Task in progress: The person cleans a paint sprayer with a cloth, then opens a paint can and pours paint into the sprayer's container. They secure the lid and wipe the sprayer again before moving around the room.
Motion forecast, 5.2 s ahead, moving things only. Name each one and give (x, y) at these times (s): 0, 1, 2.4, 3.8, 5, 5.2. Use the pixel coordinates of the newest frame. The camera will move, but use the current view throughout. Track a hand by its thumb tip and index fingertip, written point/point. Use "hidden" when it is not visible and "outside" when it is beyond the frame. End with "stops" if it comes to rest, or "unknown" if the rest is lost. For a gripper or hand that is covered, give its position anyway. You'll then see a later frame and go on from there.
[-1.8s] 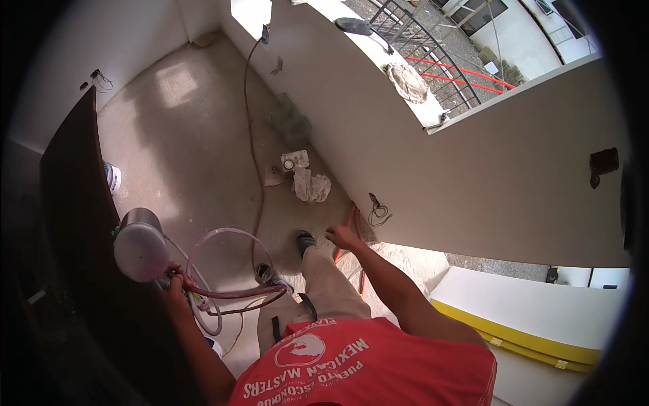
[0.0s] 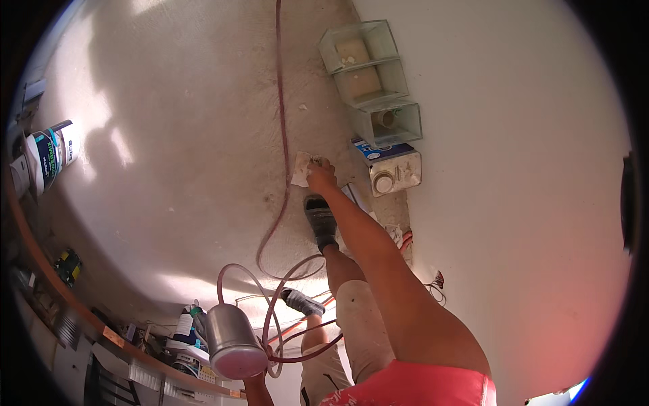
metal paint spray gun: (231, 340) (235, 347) (231, 347) outside hidden hidden
round metal sprayer cup lid: (240, 362) (246, 363) (238, 363) outside hidden hidden
pinkish-red air hose: (278, 294) (279, 315) (279, 313) outside hidden hidden
stained beige rag: (306, 168) (373, 184) stops
crumpled white cloth: (380, 228) (358, 237) (372, 224) (393, 241) stops
left hand: (259, 352)/(253, 350) (259, 364)/(254, 361) (263, 365)/(256, 360) outside unknown
right hand: (305, 185)/(305, 176) (352, 245)/(357, 238) (369, 238)/(388, 209) (346, 343)/(349, 331) outside outside

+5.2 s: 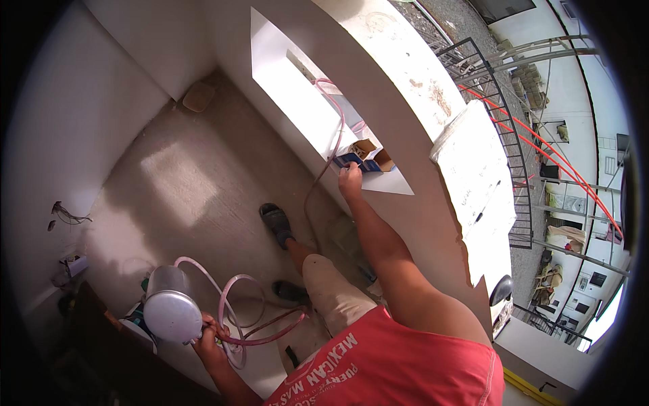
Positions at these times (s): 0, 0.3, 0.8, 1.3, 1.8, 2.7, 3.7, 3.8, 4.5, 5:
metal paint spray gun: (170, 301) (170, 271) (179, 240) (165, 237) (169, 239) (169, 279) outside outside outside outside
round metal sprayer cup lid: (172, 317) (172, 290) (186, 258) (166, 252) (171, 255) (169, 284) outside outside outside outside
pinkish-red air hose: (262, 340) (251, 315) (240, 285) (227, 281) (227, 277) (250, 328) outside outside outside outside
small open blue cardboard box: (355, 155) (350, 153) (350, 152) (304, 95) (270, 72) stops
left hand: (215, 331)/(209, 322) (206, 297)/(201, 287) (199, 269)/(195, 262) (192, 269)/(187, 262) (195, 265)/(190, 257) (208, 311)/(208, 306) outside outside outside outside
right hand: (343, 169)/(349, 164) (347, 171)/(359, 162) (348, 165)/(352, 165) (304, 108)/(307, 109) (289, 98)/(303, 88) (303, 172)/(304, 164) outside outside (377, 377)/(379, 380) outside

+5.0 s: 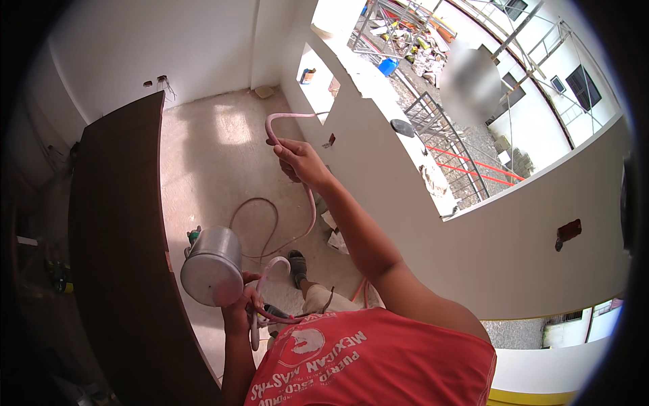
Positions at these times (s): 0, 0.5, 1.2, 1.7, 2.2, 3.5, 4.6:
metal paint spray gun: (213, 266) (264, 285) outside outside outside hidden hidden
round metal sprayer cup lid: (211, 280) (253, 281) outside outside outside hidden hidden
pinkish-red air hose: (272, 132) (304, 275) outside outside outside outside outside
left hand: (247, 290)/(245, 273) (288, 314)/(290, 288) outside/(349, 400) outside outside unknown
right hand: (278, 146)/(268, 146) (329, 345)/(313, 327) outside outside outside outside outside

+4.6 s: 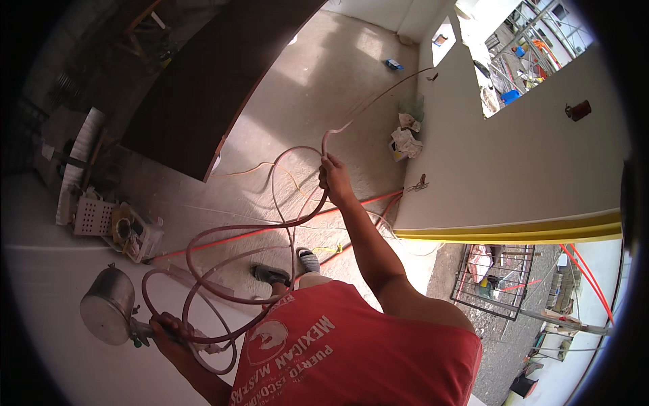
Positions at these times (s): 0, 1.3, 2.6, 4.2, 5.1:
metal paint spray gun: (119, 313) (30, 261) (18, 155) (99, 38) outside
round metal sprayer cup lid: (103, 320) hidden hidden (101, 32) outside
pinkish-red air hose: (309, 214) (82, 291) (39, 167) (98, 62) (111, 25)
left hand: (148, 321)/(166, 322) (47, 269)/(53, 272) (25, 161)/(29, 164) (96, 44)/(101, 45) (125, 6)/(129, 2)
right hand: (323, 160)/(318, 160) (138, 254)/(139, 249) (65, 165)/(68, 163) (127, 101)/(131, 105) (128, 17)/(132, 11)

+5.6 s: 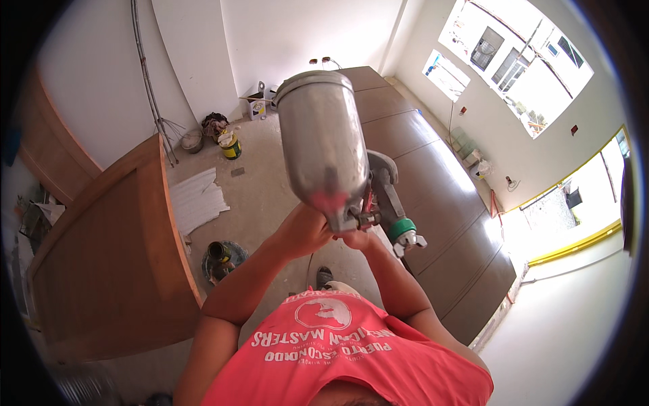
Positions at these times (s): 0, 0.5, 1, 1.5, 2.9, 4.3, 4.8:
metal paint spray gun: (345, 173) (289, 116) (208, 101) (176, 96) (205, 142) (192, 153) (167, 172)
round metal sprayer cup lid: (312, 81) (277, 104) (212, 91) (172, 92) (204, 128) (208, 118) (208, 118)
pinkish-red air hose: (309, 266) (280, 162) (228, 129) (204, 108) (190, 176) (184, 194) (183, 202)
left hand: (342, 221)/(345, 212) (282, 129)/(282, 131) (211, 109)/(209, 113) (182, 98)/(182, 103) (207, 147)/(205, 149) (195, 158)/(193, 160) (175, 174)/(170, 180)
right hand: (321, 226)/(318, 204) (282, 166)/(279, 163) (295, 169)/(302, 170) (238, 133)/(241, 141) (208, 132)/(201, 130) (228, 144)/(225, 144) (229, 144)/(226, 144)

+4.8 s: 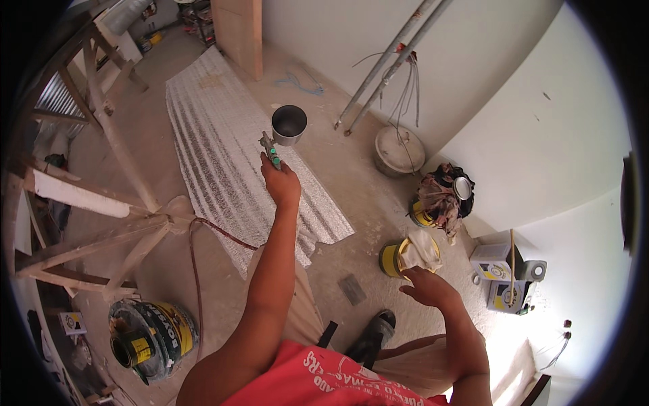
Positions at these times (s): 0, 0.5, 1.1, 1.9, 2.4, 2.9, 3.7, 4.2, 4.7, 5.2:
metal paint spray gun: (280, 137) (274, 137) (258, 141) stops
pinkish-red air hose: (208, 223) (199, 227) (181, 237) (189, 236) (190, 236) (189, 236) (190, 238) stops
left hand: (282, 162)/(263, 153) (277, 161)/(260, 153) (262, 163)/(244, 158) (265, 160)/(248, 157) (265, 160)/(248, 157) (263, 160)/(245, 157) (263, 160)/(247, 158) (265, 160)/(247, 158) stops

